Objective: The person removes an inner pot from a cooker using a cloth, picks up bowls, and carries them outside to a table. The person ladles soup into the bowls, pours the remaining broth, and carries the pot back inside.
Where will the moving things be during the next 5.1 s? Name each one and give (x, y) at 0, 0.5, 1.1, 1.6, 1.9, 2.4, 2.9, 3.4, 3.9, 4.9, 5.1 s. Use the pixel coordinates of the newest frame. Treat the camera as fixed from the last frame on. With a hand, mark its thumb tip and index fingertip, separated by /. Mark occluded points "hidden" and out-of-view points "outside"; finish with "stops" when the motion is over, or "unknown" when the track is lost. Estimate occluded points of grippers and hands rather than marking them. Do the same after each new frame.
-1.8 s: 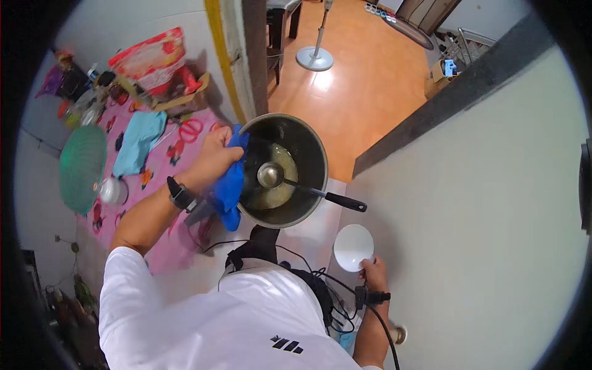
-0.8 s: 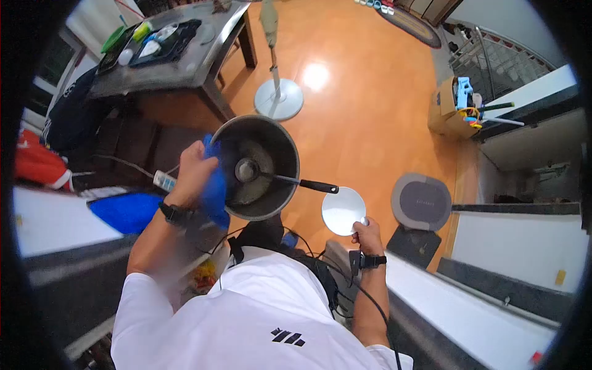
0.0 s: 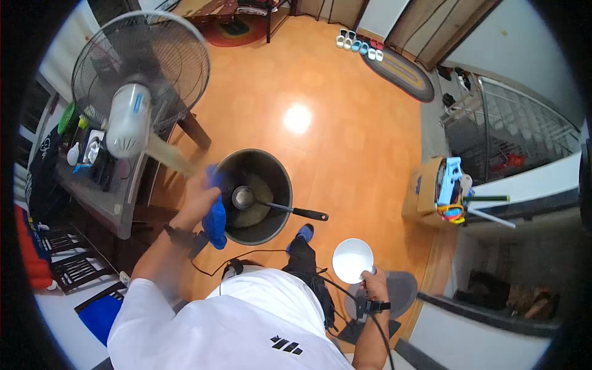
dark metal inner pot: (250, 196) (269, 85) (232, 35) (203, 22) (186, 14) (163, 9) (145, 18) (130, 18) (123, 16) (110, 22) (109, 24)
blue cloth: (216, 211) (249, 101) (230, 45) (203, 27) (185, 16) (163, 9) (143, 19) (129, 18) (121, 17) (108, 24) (107, 25)
steel ladle with black handle: (278, 206) (293, 84) (245, 30) (212, 17) (194, 9) (170, 6) (151, 14) (135, 15) (128, 13) (114, 19) (113, 20)
white bowl: (353, 261) (365, 126) (325, 35) (270, 6) outside outside outside (165, 1) (146, 6) (126, 14) (125, 16)
left hand: (220, 188)/(211, 187) (245, 87)/(244, 82) (218, 41)/(215, 40) (192, 27)/(190, 26) (176, 19)/(175, 17) (156, 12)/(154, 11) (137, 21)/(136, 21) (124, 21)/(124, 20) (119, 19)/(118, 19) (106, 25)/(105, 26) (105, 26)/(104, 27)
right hand: (365, 272)/(365, 267) (380, 131)/(379, 132) (336, 33)/(335, 35) (278, 3)/(278, 4) outside outside outside outside (148, 2)/(149, 3) (128, 10)/(128, 11) (127, 12)/(127, 13)

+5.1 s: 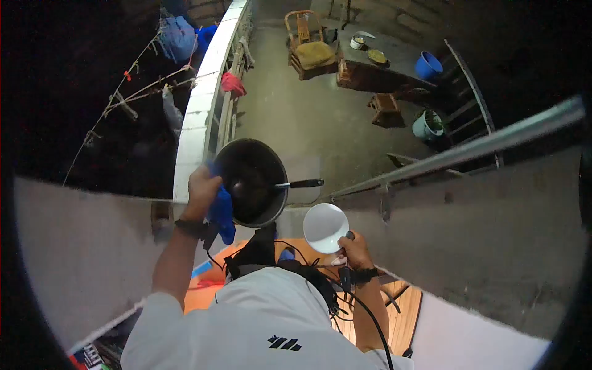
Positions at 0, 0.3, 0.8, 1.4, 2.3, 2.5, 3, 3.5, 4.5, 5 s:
dark metal inner pot: (248, 182) (254, 133) (262, 79) (306, 48) (348, 34) (348, 36) (350, 37) (352, 38) (347, 38) (348, 34)
blue cloth: (222, 207) (228, 151) (240, 88) (292, 44) (342, 31) (342, 34) (344, 34) (346, 35) (341, 37) (341, 32)
steel ladle with black handle: (278, 186) (281, 136) (283, 83) (319, 54) (358, 38) (358, 39) (359, 40) (361, 40) (356, 40) (354, 40)
white bowl: (326, 228) (330, 182) (338, 121) (363, 92) (361, 61) (357, 64) (357, 54) stops
left hand: (220, 179)/(217, 172) (226, 129)/(219, 127) (240, 74)/(234, 71) (292, 42)/(290, 38) (339, 29)/(338, 27) (341, 33)/(339, 30) (343, 34)/(342, 32) (345, 35)/(344, 34) (340, 36)/(339, 34) (341, 32)/(339, 31)
right hand: (341, 241)/(339, 238) (343, 189)/(343, 188) (349, 121)/(350, 122) (371, 89)/(372, 90) (367, 58)/(368, 60) (364, 61)/(365, 63) (364, 52)/(364, 54) (373, 60)/(373, 61) (360, 55)/(361, 55) (367, 40)/(365, 42)

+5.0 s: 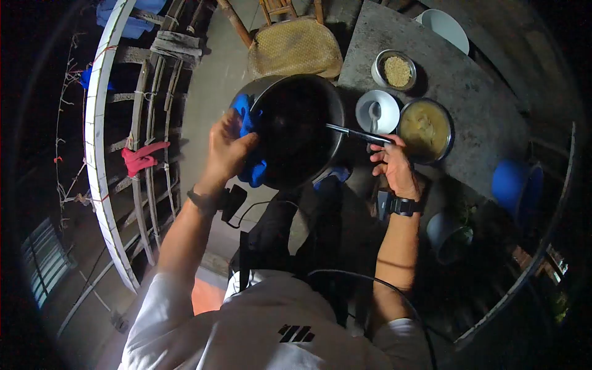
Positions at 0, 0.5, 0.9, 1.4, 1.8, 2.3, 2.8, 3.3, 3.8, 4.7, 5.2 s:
dark metal inner pot: (291, 131) (297, 132) (322, 136) (359, 142) (383, 145) (379, 141) (349, 140) (343, 135) (332, 132) (332, 120) (321, 128)
blue cloth: (250, 139) (255, 140) (277, 143) (312, 163) (332, 170) (330, 161) (302, 160) (301, 147) (289, 140) (293, 142) (284, 152)
steel ladle with black handle: (338, 129) (337, 153) (352, 171) (382, 164) (424, 177) (445, 178) (455, 176) (395, 164) (355, 169) (402, 162) (404, 153)
left hand: (253, 137)/(250, 125) (260, 133)/(259, 117) (279, 131)/(274, 122) (319, 132)/(315, 122) (344, 134)/(338, 124) (338, 132)/(330, 119) (305, 133)/(300, 121) (308, 131)/(294, 118) (292, 128)/(284, 112) (299, 116)/(284, 114) (289, 128)/(275, 127)
right hand: (389, 144)/(382, 141) (352, 168)/(359, 164) (360, 185)/(367, 180) (399, 200)/(398, 206) (436, 226)/(438, 223) (448, 215)/(448, 215) (442, 212)/(448, 213) (402, 208)/(409, 204) (371, 185)/(377, 185) (420, 205)/(417, 209) (406, 184)/(412, 186)

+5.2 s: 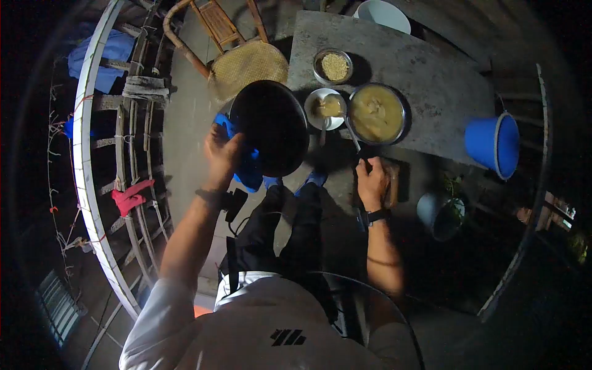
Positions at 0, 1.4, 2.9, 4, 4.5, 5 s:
blue cloth: (241, 155) (241, 141) (237, 151) (240, 141) (249, 145) (245, 148)
steel ladle with black handle: (352, 134) (307, 170) (354, 133) (298, 164) (332, 143) (355, 132)
right hand: (361, 161)/(369, 162) (322, 181)/(328, 182) (363, 166)/(372, 164) (318, 180)/(323, 182) (360, 173)/(363, 177) (365, 159)/(372, 160)

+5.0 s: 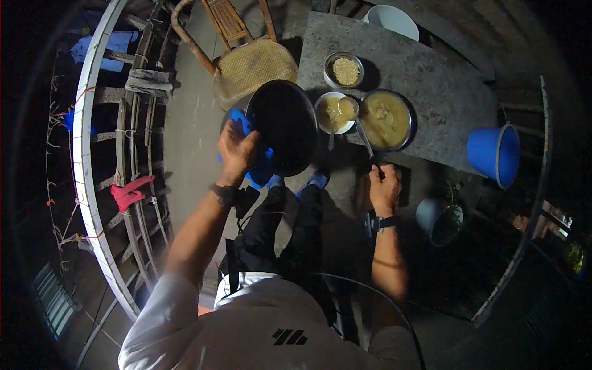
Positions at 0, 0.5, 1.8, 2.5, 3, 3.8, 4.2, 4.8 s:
dark metal inner pot: (278, 128) (280, 128) (283, 126) (273, 132) (273, 133) stops
blue cloth: (254, 150) (255, 150) (259, 149) (250, 154) (251, 155) (240, 144) (247, 150) (245, 153)
steel ladle with black handle: (364, 139) (360, 146) (327, 152) (365, 143) (346, 149) (304, 176) (309, 161) (362, 140)
left hand: (255, 133)/(243, 131) (254, 134)/(244, 133) (257, 132)/(246, 131) (252, 138)/(242, 135) (251, 140)/(243, 132) (250, 148)/(239, 139) (250, 144)/(242, 137) (245, 142)/(238, 134)
right hand: (373, 167)/(380, 167) (368, 183)/(375, 179) (356, 182)/(359, 187) (373, 173)/(380, 174) (357, 185)/(366, 182) (319, 185)/(325, 185) (340, 186)/(343, 190) (375, 168)/(379, 171)

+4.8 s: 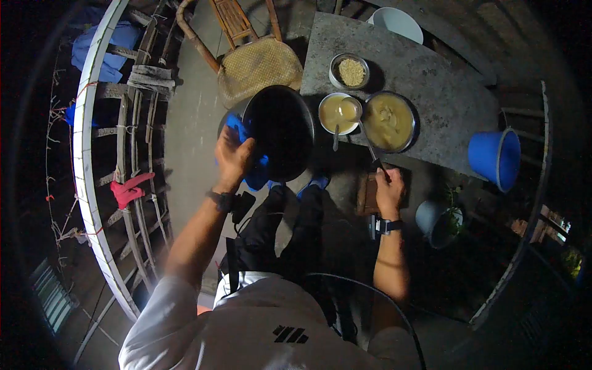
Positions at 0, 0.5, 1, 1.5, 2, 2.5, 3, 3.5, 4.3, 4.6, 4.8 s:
dark metal inner pot: (275, 133) (275, 133) (277, 139) (273, 129) (261, 118) (250, 124) (264, 133) (388, 166) (449, 127) stops
blue cloth: (250, 151) (250, 151) (242, 140) (232, 132) (235, 143) (222, 139) (226, 131) (340, 137) (425, 109) (426, 111) (431, 116)
steel ladle with black handle: (367, 141) (358, 148) (312, 152) (303, 174) (338, 146) (357, 137) (377, 165) (426, 193) (473, 157) (473, 155) (469, 153)
left hand: (251, 140)/(243, 132) (251, 141)/(243, 131) (258, 152)/(245, 148) (249, 143)/(234, 138) (231, 126)/(218, 127) (224, 132)/(216, 127) (239, 139)/(226, 121) (370, 155)/(355, 138) (439, 130)/(446, 124) (437, 136)/(449, 129) (440, 145)/(451, 138)
right hand: (379, 169)/(383, 172) (370, 184)/(377, 181) (322, 169)/(327, 167) (320, 185)/(327, 186) (366, 183)/(369, 186) (361, 169)/(369, 172) (388, 206)/(391, 207) (443, 236)/(441, 231) (478, 170)/(476, 172) (478, 171)/(477, 173) (475, 174)/(474, 174)

